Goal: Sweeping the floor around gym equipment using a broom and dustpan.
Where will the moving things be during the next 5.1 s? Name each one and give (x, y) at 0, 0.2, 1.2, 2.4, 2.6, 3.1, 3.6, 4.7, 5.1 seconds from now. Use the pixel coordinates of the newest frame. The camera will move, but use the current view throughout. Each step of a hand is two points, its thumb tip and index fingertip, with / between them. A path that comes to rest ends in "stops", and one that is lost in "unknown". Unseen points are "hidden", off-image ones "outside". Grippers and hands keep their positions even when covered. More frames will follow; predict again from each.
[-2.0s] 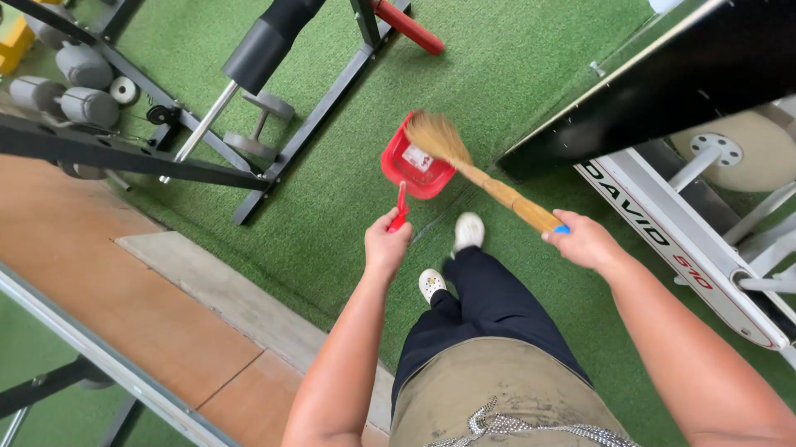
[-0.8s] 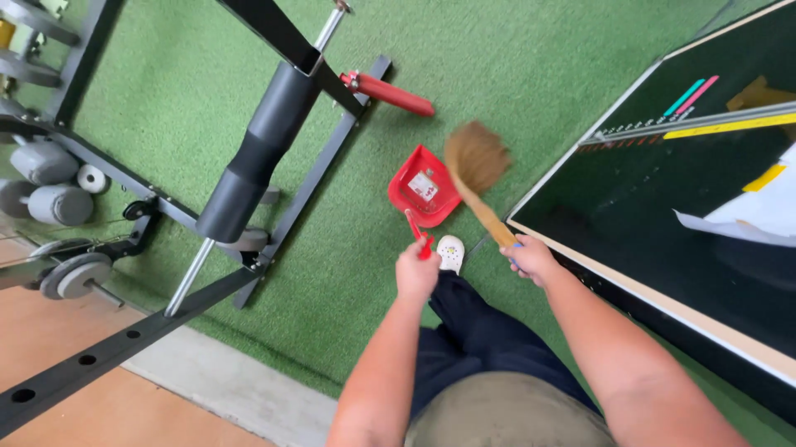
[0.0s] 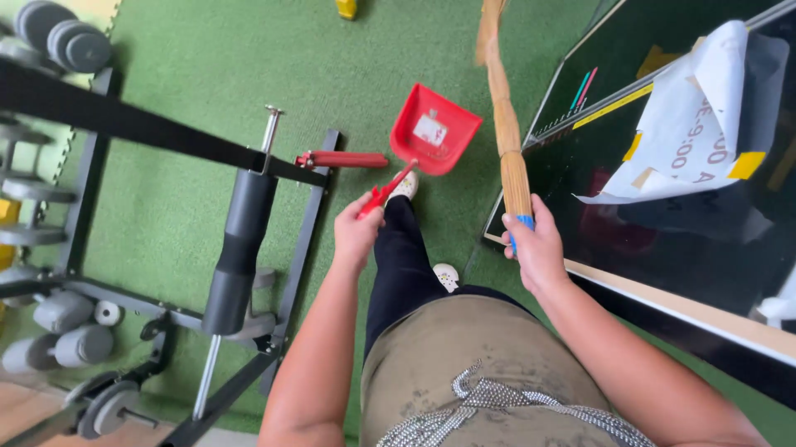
red long-handled dustpan: (433, 133) (428, 73) (380, 1) outside outside outside outside outside outside
straw broom with blue handle tip: (504, 112) (523, 78) (418, 57) outside outside outside outside (565, 92) (504, 135)
left hand: (379, 212)/(374, 195) (376, 139)/(372, 123) (363, 36)/(361, 30) outside outside outside outside outside outside
right hand: (506, 220)/(526, 195) (505, 170)/(525, 156) (436, 104)/(451, 106) (464, 37)/(480, 28) (494, 14)/(500, 11) outside (494, 4)/(501, 1) (566, 142)/(577, 150) (495, 155)/(482, 163)

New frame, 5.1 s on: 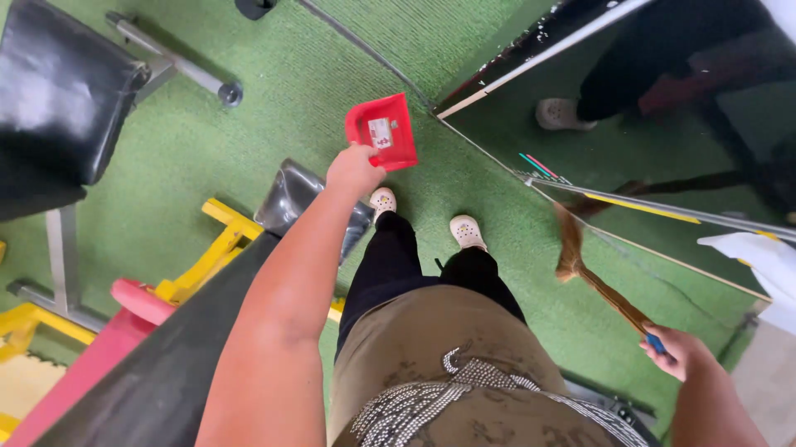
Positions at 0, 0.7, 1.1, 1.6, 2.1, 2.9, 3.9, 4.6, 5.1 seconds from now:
red long-handled dustpan: (383, 133) (344, 114) (337, 116) (308, 116) (280, 115) (221, 65) (215, 64) (200, 83) (167, 98)
straw broom with blue handle tip: (597, 283) (402, 174) (508, 229) (455, 206) (378, 127) outside outside outside outside
left hand: (382, 171)/(377, 152) (356, 167)/(359, 151) (308, 163)/(311, 144) (305, 167)/(301, 150) (262, 172)/(257, 155) (257, 112)/(246, 114) (253, 106)/(242, 109) (222, 157)/(215, 154) (198, 142)/(198, 143)
right hand: (642, 322)/(641, 329) (445, 227)/(451, 216) (595, 315)/(603, 299) (457, 231)/(467, 234) (461, 174)/(478, 139) (374, 13)/outside outside outside outside

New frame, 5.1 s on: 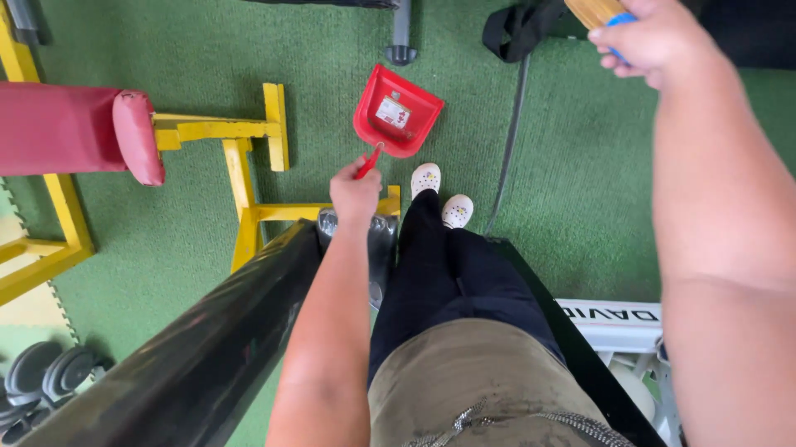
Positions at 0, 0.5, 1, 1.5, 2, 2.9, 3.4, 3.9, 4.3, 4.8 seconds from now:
red long-handled dustpan: (396, 114) (389, 94) (392, 106) (405, 112) (420, 125) (658, 69) (674, 69) (686, 67) (686, 65) (673, 74)
straw broom with blue handle tip: (593, 10) (455, 83) (553, 132) (542, 125) (520, 166) (701, 256) (658, 137) (756, 190) (762, 138) (676, 160)
left hand: (373, 172)/(368, 161) (392, 148)/(381, 138) (400, 162)/(388, 149) (395, 187)/(384, 170) (397, 192)/(390, 171) (604, 134)/(594, 114) (635, 129)/(620, 107) (656, 128)/(641, 108) (649, 131)/(635, 112) (631, 123)/(618, 106)
right hand: (596, 45)/(610, 13) (478, 160)/(484, 134) (689, 214)/(691, 168) (539, 187)/(552, 179) (626, 251)/(630, 218) (694, 298)/(686, 302) (632, 197)/(641, 192) outside (719, 193)/(725, 191) (707, 254)/(719, 232)

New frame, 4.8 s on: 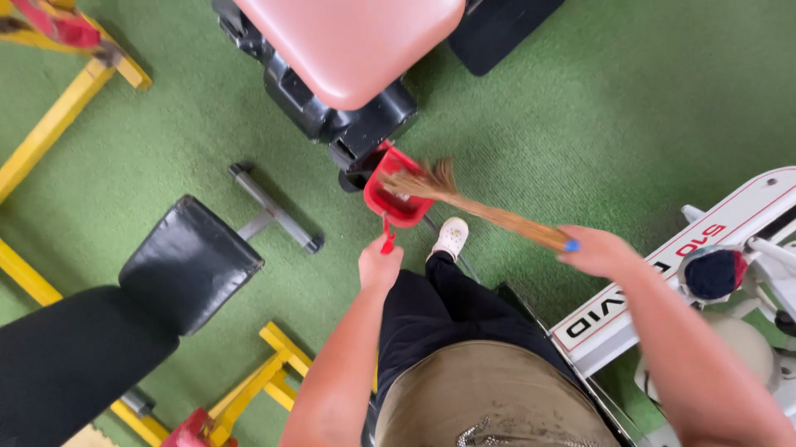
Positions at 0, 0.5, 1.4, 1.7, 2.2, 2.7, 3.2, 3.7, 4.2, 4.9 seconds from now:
red long-handled dustpan: (397, 192) (445, 151) (450, 132) (452, 145) (514, 154) (568, 139) (567, 140) (579, 137) (558, 139) (581, 63)
straw broom with blue handle tip: (475, 209) (621, 187) (457, 105) (509, 162) (600, 257) (569, 261) (610, 236) (650, 243) (599, 205) (794, 143)
left hand: (398, 246)/(389, 235) (419, 227)/(418, 215) (459, 193)/(450, 187) (448, 195)/(443, 185) (442, 185)/(445, 164) (519, 169)/(520, 148) (525, 158)/(526, 137) (535, 162)/(532, 142) (496, 140)/(498, 124) (536, 90)/(526, 80)
right hand: (560, 256)/(562, 223) (651, 254)/(653, 248) (478, 167)/(483, 150) (551, 219)/(551, 196) (547, 338)/(577, 335) (532, 279)/(535, 282) (629, 348)/(637, 331) (601, 280)/(617, 282) (632, 305)/(643, 281) (736, 205)/(739, 204)

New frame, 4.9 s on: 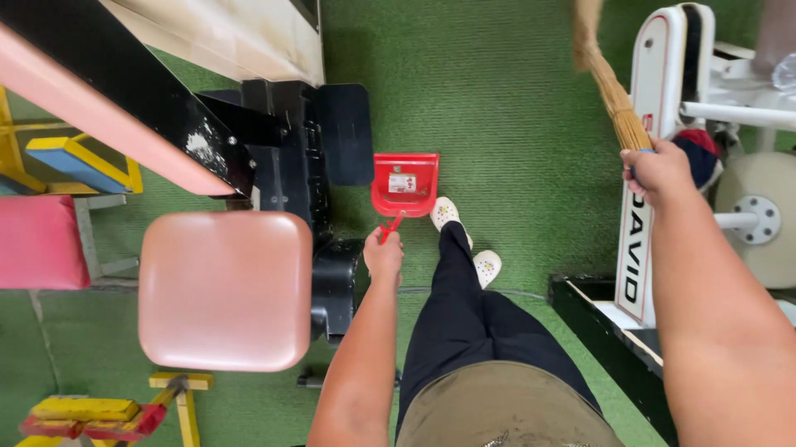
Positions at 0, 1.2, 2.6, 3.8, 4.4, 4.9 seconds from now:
red long-handled dustpan: (404, 186) (391, 183) (431, 74) (402, 14) (394, 10) (401, 27)
straw broom with blue handle tip: (607, 82) (488, 111) outside outside outside outside
left hand: (394, 238)/(384, 231) (389, 232)/(379, 227) (403, 153)/(394, 149) (408, 80)/(400, 85) (402, 66)/(397, 74) (409, 77)/(402, 84)
right hand: (619, 164)/(623, 154) (594, 138)/(588, 101) (669, 30)/(680, 10) outside outside (466, 3)/(476, 8)

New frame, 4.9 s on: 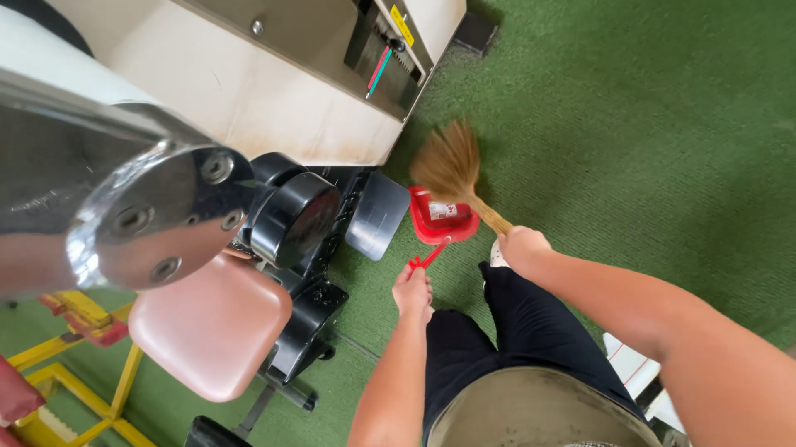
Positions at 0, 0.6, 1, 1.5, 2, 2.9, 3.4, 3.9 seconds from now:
red long-handled dustpan: (443, 217) (436, 213) (431, 213) (430, 203) (444, 203) (512, 123) (508, 111) (504, 105)
straw broom with blue handle tip: (470, 196) (432, 188) (471, 180) (481, 135) (517, 209) (689, 210) (577, 152) (778, 60)
left hand: (421, 268)/(417, 261) (420, 281)/(416, 275) (415, 275)/(410, 269) (414, 274)/(406, 267) (427, 284)/(415, 270) (470, 189)/(464, 170) (459, 186)/(454, 166) (469, 184)/(459, 167)
right hand: (504, 235)/(512, 237) (486, 221)/(478, 213) (534, 207)/(513, 188) (508, 191)/(511, 179) (610, 271)/(598, 237) (650, 252)/(664, 254) (606, 242)/(629, 222) (775, 141)/(784, 147)

